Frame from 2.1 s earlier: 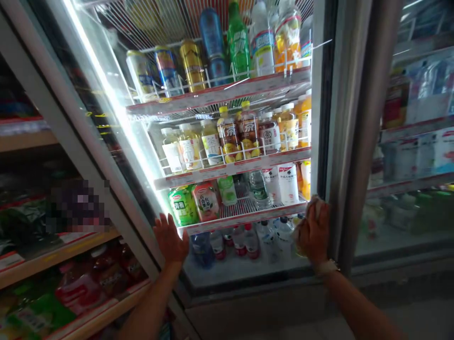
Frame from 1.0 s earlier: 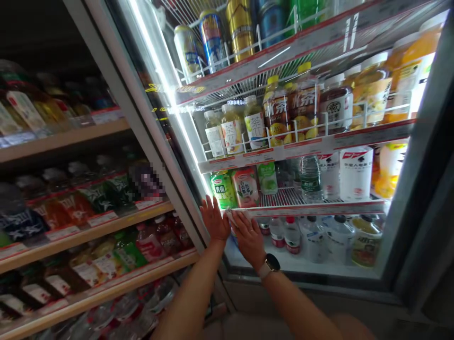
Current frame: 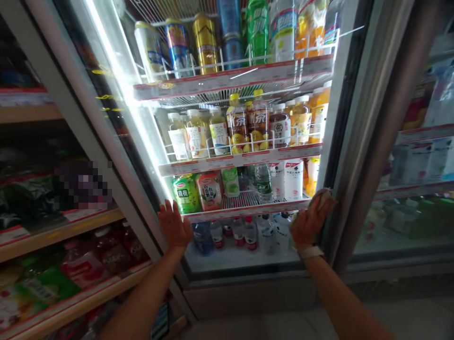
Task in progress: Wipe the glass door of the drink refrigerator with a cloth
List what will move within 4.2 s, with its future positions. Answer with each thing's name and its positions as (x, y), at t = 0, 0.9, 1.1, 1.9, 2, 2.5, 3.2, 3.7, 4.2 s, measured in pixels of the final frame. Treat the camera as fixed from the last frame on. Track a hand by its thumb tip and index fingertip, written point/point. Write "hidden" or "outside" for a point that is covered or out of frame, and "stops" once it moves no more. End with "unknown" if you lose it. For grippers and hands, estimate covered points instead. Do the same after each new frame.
small white cleaning cloth: (319, 201) (202, 220) (231, 205) (309, 196) (288, 194) (196, 221) (309, 199) (320, 203) (230, 206)
right hand: (301, 210)/(317, 196) (206, 232)/(194, 225) (232, 221)/(221, 210) (290, 206)/(304, 191) (271, 204)/(283, 189) (197, 234)/(186, 222) (295, 209)/(309, 194) (301, 212)/(316, 197) (220, 222)/(221, 206)

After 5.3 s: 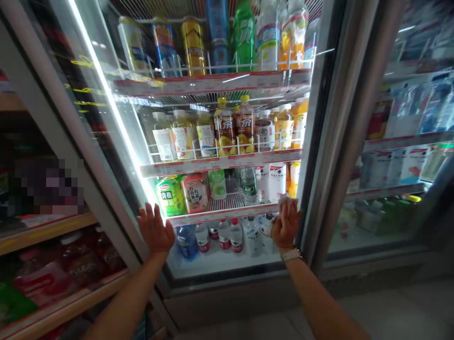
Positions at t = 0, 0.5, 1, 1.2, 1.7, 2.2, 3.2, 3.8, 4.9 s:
small white cleaning cloth: (286, 208) (279, 201) (188, 219) (179, 228) (186, 228) (204, 188) (229, 236) (236, 228) (210, 185)
left hand: (171, 221)/(155, 205) (171, 221)/(155, 206) (169, 223)/(157, 210) (168, 222)/(156, 210) (192, 250)/(179, 233) (215, 207)/(212, 189) (222, 243)/(239, 237) (237, 241)/(249, 232) (218, 203)/(223, 187)
right hand: (278, 218)/(283, 203) (263, 210)/(278, 197) (184, 238)/(177, 223) (178, 246)/(167, 229) (194, 244)/(180, 225) (241, 224)/(241, 211) (246, 222)/(246, 206) (250, 229)/(246, 215) (242, 208)/(246, 193)

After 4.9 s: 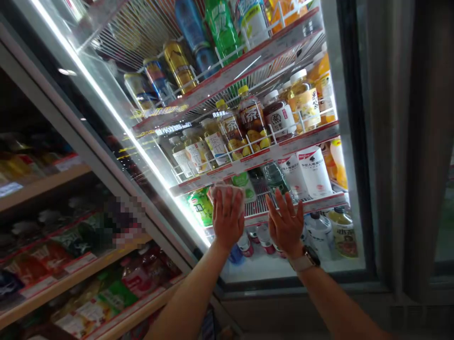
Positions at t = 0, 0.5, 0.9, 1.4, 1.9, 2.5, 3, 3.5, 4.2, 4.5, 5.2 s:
small white cleaning cloth: (226, 195) (174, 206) (199, 259) (195, 204) (249, 216) (249, 208) (211, 185) (235, 234) (212, 186) (239, 240) (216, 173)
left hand: (240, 211)/(239, 195) (197, 216)/(185, 203) (211, 257)/(191, 253) (217, 209)/(196, 198) (259, 236)/(240, 215) (215, 218)/(200, 204) (214, 220)/(204, 204) (214, 219)/(207, 203) (213, 219)/(200, 206) stops
right hand: (269, 213)/(267, 198) (269, 216)/(267, 203) (270, 219)/(267, 205) (271, 219)/(266, 205) (266, 233)/(262, 221) (255, 228)/(241, 213) (216, 209)/(200, 192) (247, 242)/(226, 244) (227, 200)/(200, 194) (253, 246)/(233, 249) (230, 191)/(203, 182)

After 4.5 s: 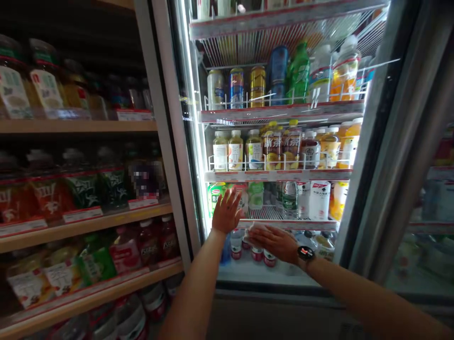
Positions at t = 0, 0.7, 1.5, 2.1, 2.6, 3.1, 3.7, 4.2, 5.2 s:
small white cleaning cloth: (255, 234) (272, 172) (247, 185) (228, 239) (229, 181) (229, 215) (245, 241) (244, 244) (270, 226)
left hand: (240, 210)/(240, 194) (240, 209)/(241, 194) (239, 210)/(236, 194) (222, 210)/(211, 193) (219, 208)/(212, 192) (217, 208)/(211, 193) (217, 208)/(212, 193) (217, 207)/(211, 192) (254, 226)/(252, 211)
right hand: (267, 242)/(250, 240) (273, 189)/(265, 175) (254, 198)/(238, 190) (239, 245)/(224, 243) (239, 191)/(221, 185) (234, 227)/(220, 221) (254, 251)/(240, 247) (253, 251)/(240, 247) (272, 236)/(265, 223)

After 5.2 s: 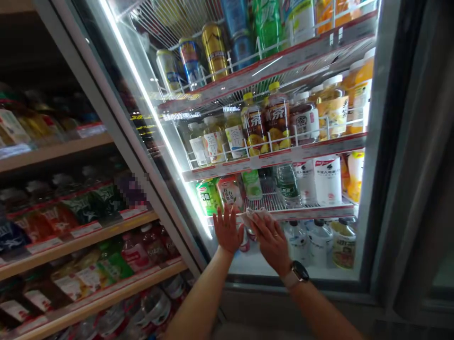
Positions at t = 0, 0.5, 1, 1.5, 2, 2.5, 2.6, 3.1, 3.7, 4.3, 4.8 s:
small white cleaning cloth: (257, 222) (330, 210) (251, 218) (366, 213) (248, 220) (348, 211) (370, 213) (288, 212) (293, 213) (332, 219) (248, 220)
right hand: (262, 233)/(249, 221) (311, 225)/(319, 208) (251, 231)/(241, 219) (343, 226)/(357, 209) (244, 235)/(236, 222) (334, 225)/(340, 206) (349, 227)/(361, 209) (273, 226)/(279, 212) (291, 230)/(282, 215) (310, 231)/(320, 214) (246, 234)/(237, 224)

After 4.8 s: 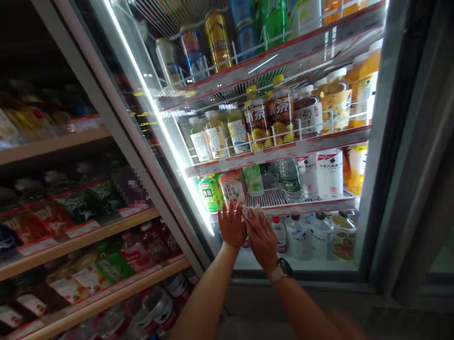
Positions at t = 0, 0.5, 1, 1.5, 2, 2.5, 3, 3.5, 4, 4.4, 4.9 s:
small white cleaning cloth: (253, 214) (365, 204) (333, 200) (252, 213) (389, 204) (296, 192) (253, 217) (379, 209) (282, 209) (232, 215) (351, 201)
left hand: (243, 218)/(239, 203) (244, 217)/(238, 203) (245, 218)/(239, 202) (244, 218)/(238, 203) (245, 217)/(238, 203) (245, 217)/(239, 203) (244, 218)/(238, 203) (244, 218)/(239, 203) (244, 219)/(240, 204) (216, 219)/(207, 204) (213, 218)/(203, 204)
right hand: (251, 229)/(242, 219) (347, 221)/(350, 201) (311, 215)/(321, 198) (254, 227)/(244, 216) (361, 218)/(374, 197) (284, 209)/(288, 192) (258, 230)/(246, 222) (347, 221)/(362, 204) (268, 225)/(273, 208) (236, 232)/(224, 219) (323, 216)/(339, 197)

